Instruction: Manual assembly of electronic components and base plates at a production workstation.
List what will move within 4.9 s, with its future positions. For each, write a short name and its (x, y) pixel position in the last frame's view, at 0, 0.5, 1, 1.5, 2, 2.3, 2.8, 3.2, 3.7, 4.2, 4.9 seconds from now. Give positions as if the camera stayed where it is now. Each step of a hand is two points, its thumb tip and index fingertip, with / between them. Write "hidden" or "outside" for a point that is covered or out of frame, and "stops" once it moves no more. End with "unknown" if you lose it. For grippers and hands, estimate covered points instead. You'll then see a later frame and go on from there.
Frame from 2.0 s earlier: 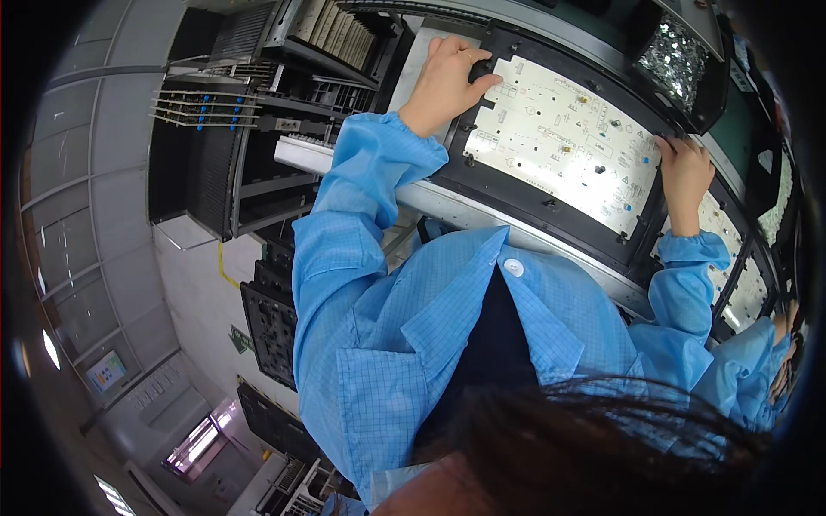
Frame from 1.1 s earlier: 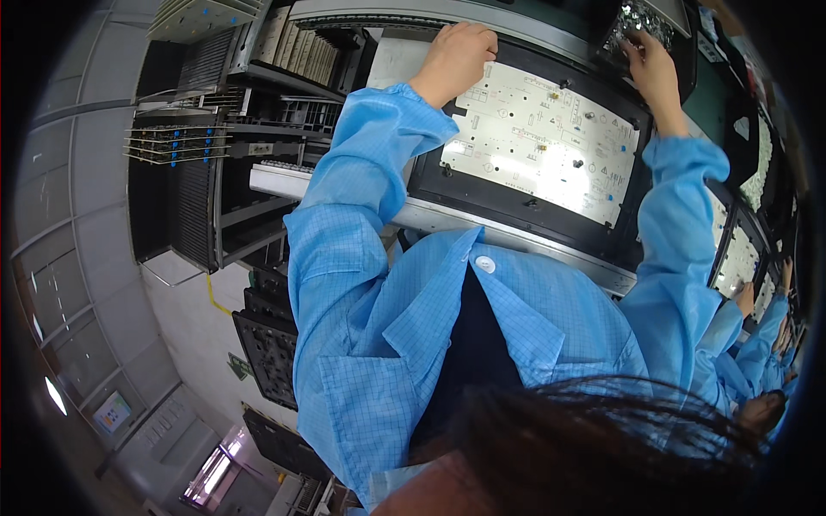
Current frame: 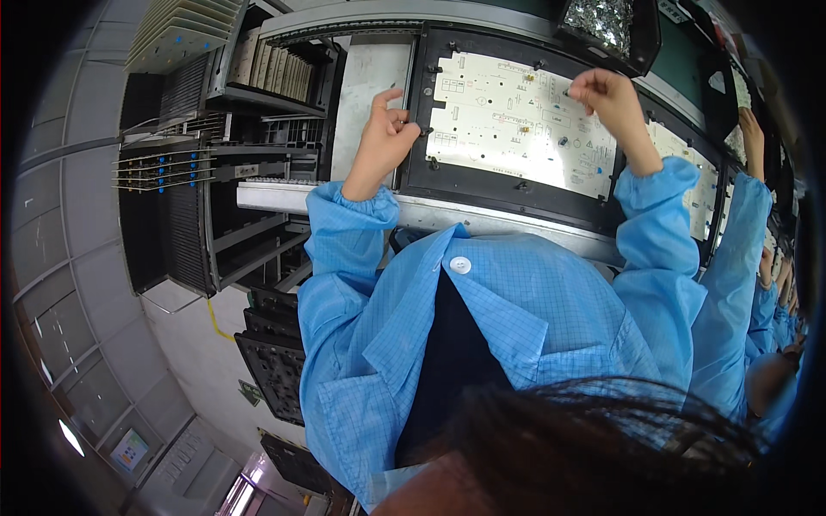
bunch of small metal components: (568, 92) (595, 121) (609, 129) hidden hidden hidden (615, 118) (591, 86) (594, 90) (584, 119) (622, 119)
left hand: (419, 127)/(403, 92) (443, 109)/(439, 89) (561, 114)/(559, 109) (565, 95)/(563, 92) (572, 85)/(571, 83) (578, 81)/(572, 81) (568, 90)/(565, 82) (561, 96)/(560, 88) (503, 111)/(503, 105) (569, 84)/(570, 82) (577, 90)/(575, 87)
right hand: (572, 86)/(573, 84) (600, 117)/(597, 115) (613, 126)/(608, 122) (636, 120)/(630, 118) (654, 126)/(648, 121) (654, 125)/(647, 119) (623, 112)/(618, 106) (593, 89)/(600, 80) (596, 93)/(601, 80) (593, 121)/(590, 115) (632, 117)/(628, 108)

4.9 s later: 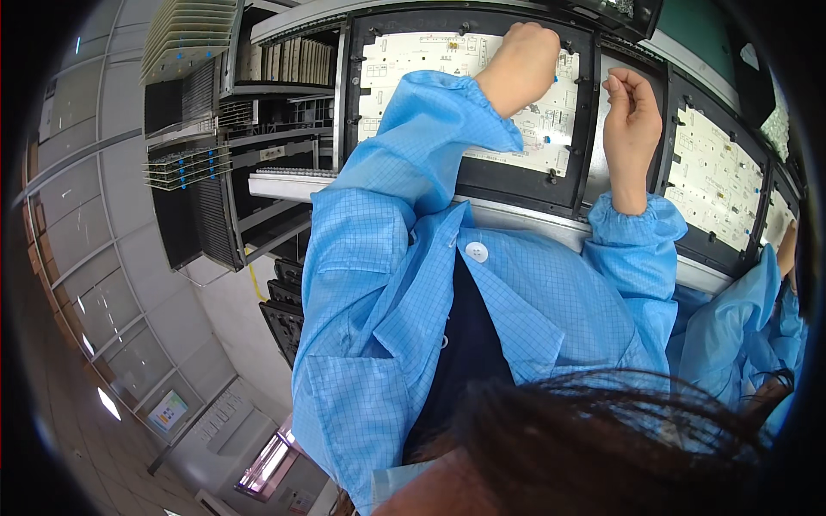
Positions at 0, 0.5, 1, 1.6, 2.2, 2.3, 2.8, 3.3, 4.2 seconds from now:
bunch of small metal components: (604, 83) (580, 54) (580, 54) (541, 110) (555, 110) (558, 110) (569, 111) (569, 108) hidden
left hand: (550, 54)/(550, 51) (517, 93)/(520, 88) (497, 82)/(510, 75) (497, 97)/(503, 92) (555, 116)/(556, 111) (554, 115)/(556, 111) (529, 106)/(533, 96) (536, 105)/(545, 98) (552, 115)/(555, 108)
right hand: (615, 79)/(612, 70) (580, 59)/(592, 46) (584, 54)/(600, 37) (550, 106)/(553, 100) (615, 107)/(611, 98) (612, 106)/(609, 98) (574, 116)/(577, 110) (577, 114)/(580, 105) (623, 111)/(621, 104)

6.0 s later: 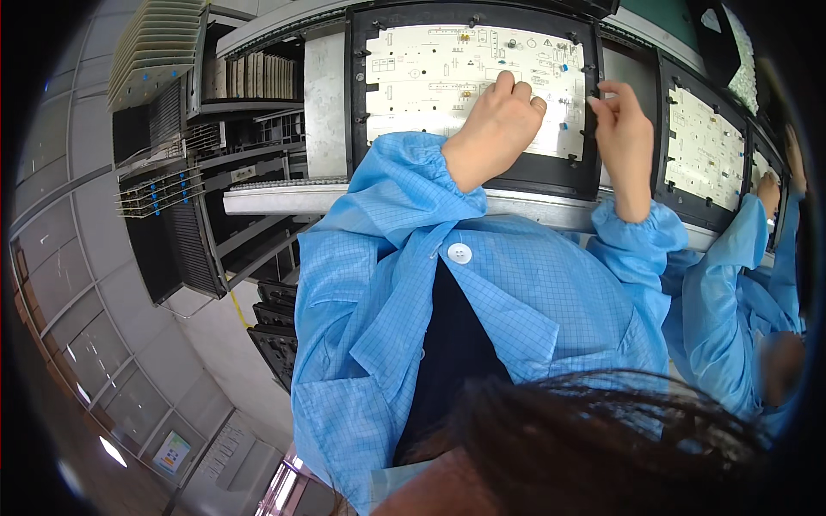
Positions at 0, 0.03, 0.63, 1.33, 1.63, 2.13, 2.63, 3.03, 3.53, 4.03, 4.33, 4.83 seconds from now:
black carrier with white circuit board: (476, 90) (476, 90) (476, 90) (523, 85) (541, 91) (623, 117) stops
empty black carrier tray with cutouts: (276, 360) (276, 360) (276, 360) (276, 360) (276, 360) (276, 360) (313, 357) (318, 361) (295, 359) (341, 133) (377, 95) (380, 93)
left hand: (516, 120)/(533, 108) (517, 120)/(532, 108) outside (380, 118)/(394, 99) (390, 110)/(406, 92) (394, 146)/(381, 124) (331, 397)/(346, 396) (331, 402)/(349, 397) (307, 409)/(315, 397) (252, 183)/(259, 179) (266, 134)/(273, 132) (267, 128)/(277, 124)
right hand: (596, 102)/(600, 91) (602, 106)/(606, 96) (608, 153)/(616, 132) (627, 172)/(634, 147) (518, 144)/(514, 116) (463, 141)/(459, 114) (314, 314)/(301, 302) (320, 321)/(313, 309) (313, 318)/(294, 303) (487, 167)/(493, 124) (502, 166)/(511, 125) (498, 168)/(511, 130)

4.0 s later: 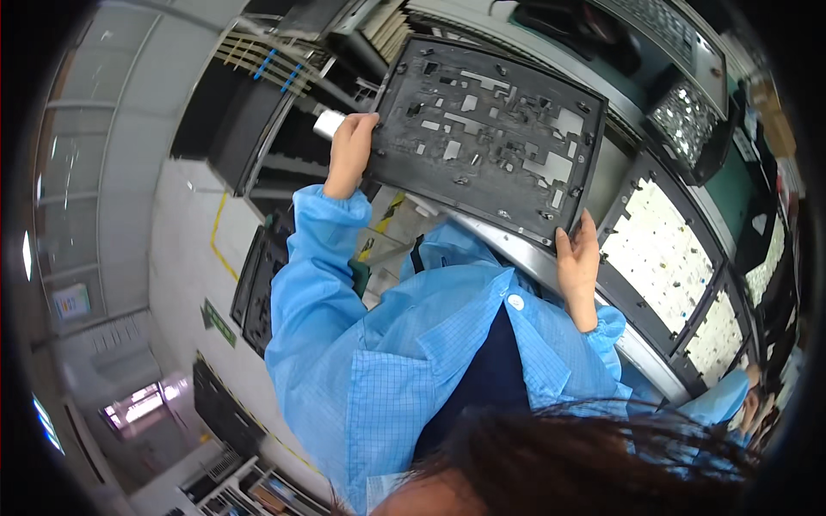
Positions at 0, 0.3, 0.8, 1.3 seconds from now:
empty black carrier tray with cutouts: (484, 135) (520, 129) (519, 129) (524, 139)
left hand: (370, 117)/(371, 119) (407, 91)/(407, 94) (407, 88)/(412, 91) (431, 94)/(429, 102)
right hand: (556, 231)/(576, 205) (562, 238)/(584, 214) (558, 239)/(581, 217) (753, 265)/(756, 260)

